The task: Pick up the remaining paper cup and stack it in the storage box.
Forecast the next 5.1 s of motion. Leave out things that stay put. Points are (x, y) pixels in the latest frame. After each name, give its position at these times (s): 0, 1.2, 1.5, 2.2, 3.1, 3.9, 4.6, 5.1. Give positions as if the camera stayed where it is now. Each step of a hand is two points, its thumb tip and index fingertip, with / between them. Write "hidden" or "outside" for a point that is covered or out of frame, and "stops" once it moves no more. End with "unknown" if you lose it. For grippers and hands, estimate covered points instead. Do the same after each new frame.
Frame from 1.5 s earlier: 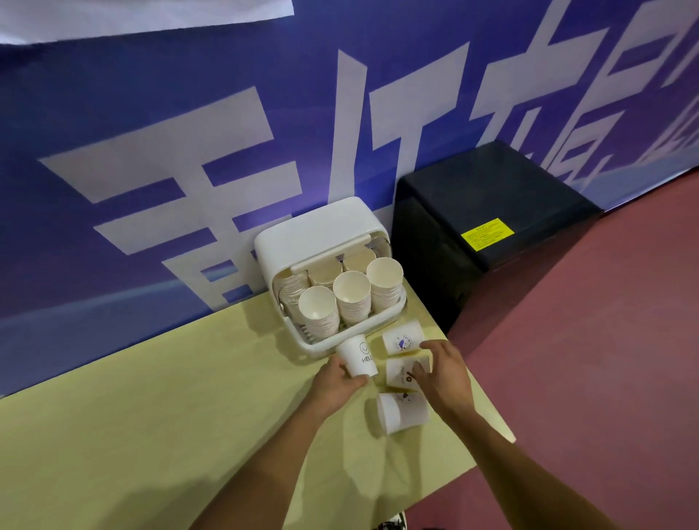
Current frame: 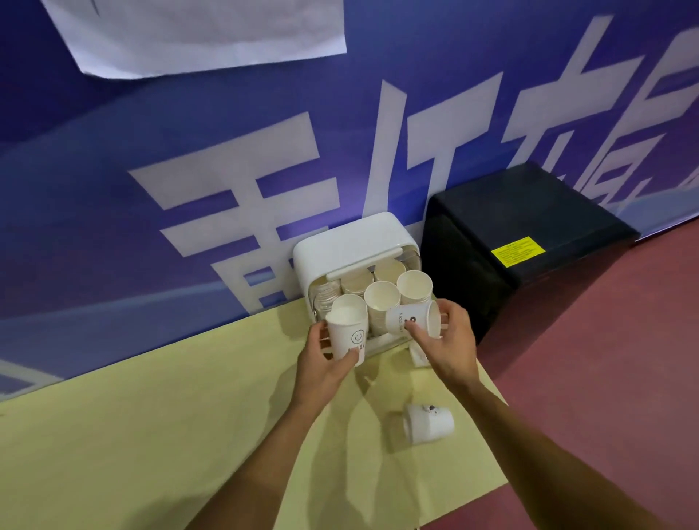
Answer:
white paper cup with smiley print: (347, 331) (349, 301) (350, 309) (352, 307) (352, 307) (352, 307) (352, 307) hidden
white paper cup with dark print: (413, 319) (423, 280) (430, 272) (412, 286) stops
white paper cup with blue logo: (419, 355) (419, 355) (419, 355) (419, 355) (419, 355) (426, 343) (437, 339) (455, 277)
white paper cup with blue logo: (429, 423) (429, 423) (429, 423) (429, 423) (430, 422) (424, 414) (372, 325) (384, 286)
left hand: (357, 351)/(334, 325) (360, 318)/(337, 297) (361, 325)/(336, 305) (359, 343)/(334, 323) (421, 425)/(406, 389) (428, 431)/(415, 399) (382, 335)/(348, 308) (394, 293)/(369, 261)
right hand: (408, 323)/(433, 304) (415, 284)/(441, 256) (416, 280)/(437, 252) (401, 295)/(413, 269) (434, 361)/(460, 352) (416, 347)/(444, 339) (433, 336)/(438, 349) (444, 287)/(454, 293)

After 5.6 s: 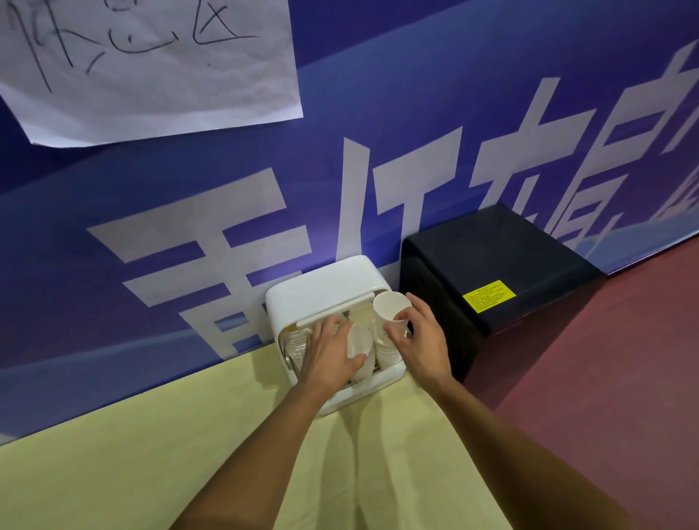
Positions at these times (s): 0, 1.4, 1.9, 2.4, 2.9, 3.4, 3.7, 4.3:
white paper cup with blue logo: (359, 341) (342, 348) stops
clear storage box lid with white handle: (335, 309) (329, 312) (333, 318) (338, 329) (338, 329) (338, 325) (336, 319) (337, 310)
left hand: (365, 353)/(351, 320) (322, 370)/(318, 356) (325, 402)/(307, 366) (327, 414)/(314, 380) (329, 411)/(310, 371) (320, 402)/(307, 378) (330, 395)/(305, 367) (341, 380)/(308, 357)
right hand: (387, 326)/(394, 326) (355, 314)/(354, 292) (356, 326)/(348, 303) (363, 343)/(357, 318) (364, 349)/(357, 321) (372, 354)/(359, 319) (369, 351)/(358, 309) (376, 348)/(366, 309)

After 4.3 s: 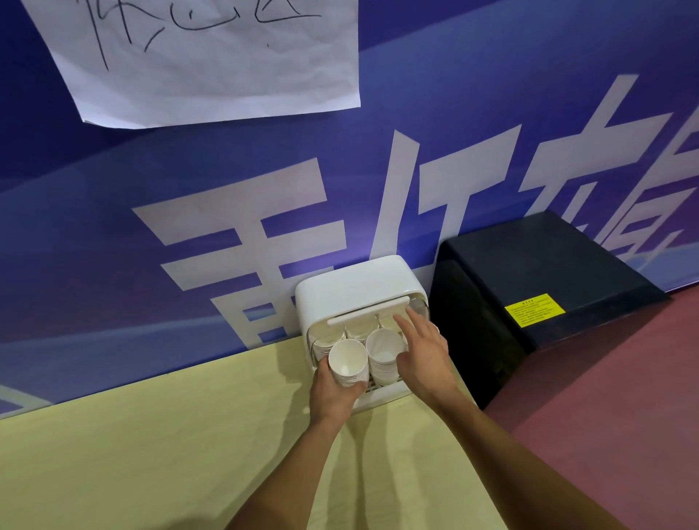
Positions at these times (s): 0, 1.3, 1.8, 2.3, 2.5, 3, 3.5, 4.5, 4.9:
white paper cup with smiley print: (348, 361) (338, 365) (338, 366) (337, 366) (337, 366) (338, 365) (341, 368) (335, 354) (338, 351)
clear storage box lid with white handle: (368, 310) (368, 310) (368, 310) (365, 311) (364, 312) (367, 326) (368, 334) stops
left hand: (368, 383)/(335, 355) (357, 388)/(327, 363) (351, 389)/(324, 360) (352, 392)/(322, 361) (352, 401)/(324, 374) (343, 400)/(324, 379) (351, 397)/(328, 377) (351, 395)/(344, 381) (349, 377)/(350, 374)
right hand: (407, 353)/(399, 312) (401, 366)/(412, 336) (398, 354)/(428, 324) (389, 330)/(386, 293) (387, 337)/(373, 297) (389, 352)/(378, 320) (395, 379)/(382, 341) (394, 376)/(385, 345) (387, 370)/(387, 340)

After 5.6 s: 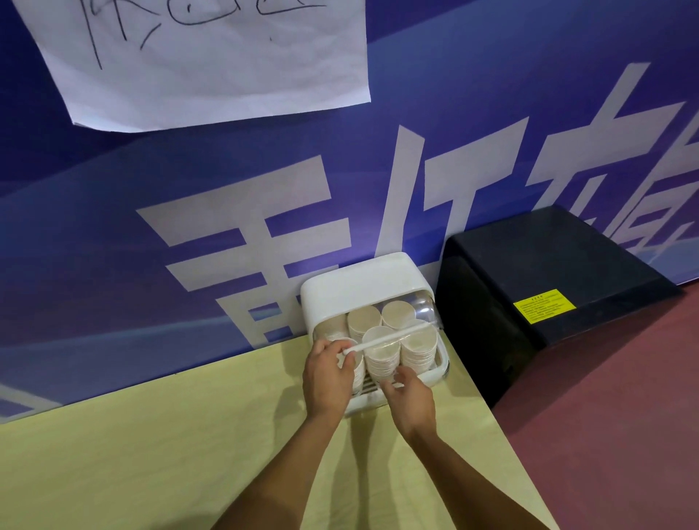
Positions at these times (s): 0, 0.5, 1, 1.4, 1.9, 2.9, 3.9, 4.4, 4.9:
left hand: (351, 351)/(353, 344) (355, 363)/(355, 352) (352, 363)/(355, 352) (351, 369)/(356, 354) (345, 370)/(356, 353) (357, 380)/(361, 368) stops
right hand: (383, 378)/(392, 372) (381, 367)/(388, 368) (417, 356)/(416, 366) (408, 364)/(407, 364) (350, 392)/(343, 398) (414, 373)/(404, 379) (411, 349)/(426, 353) (402, 351)/(416, 357) (405, 352)/(397, 359)

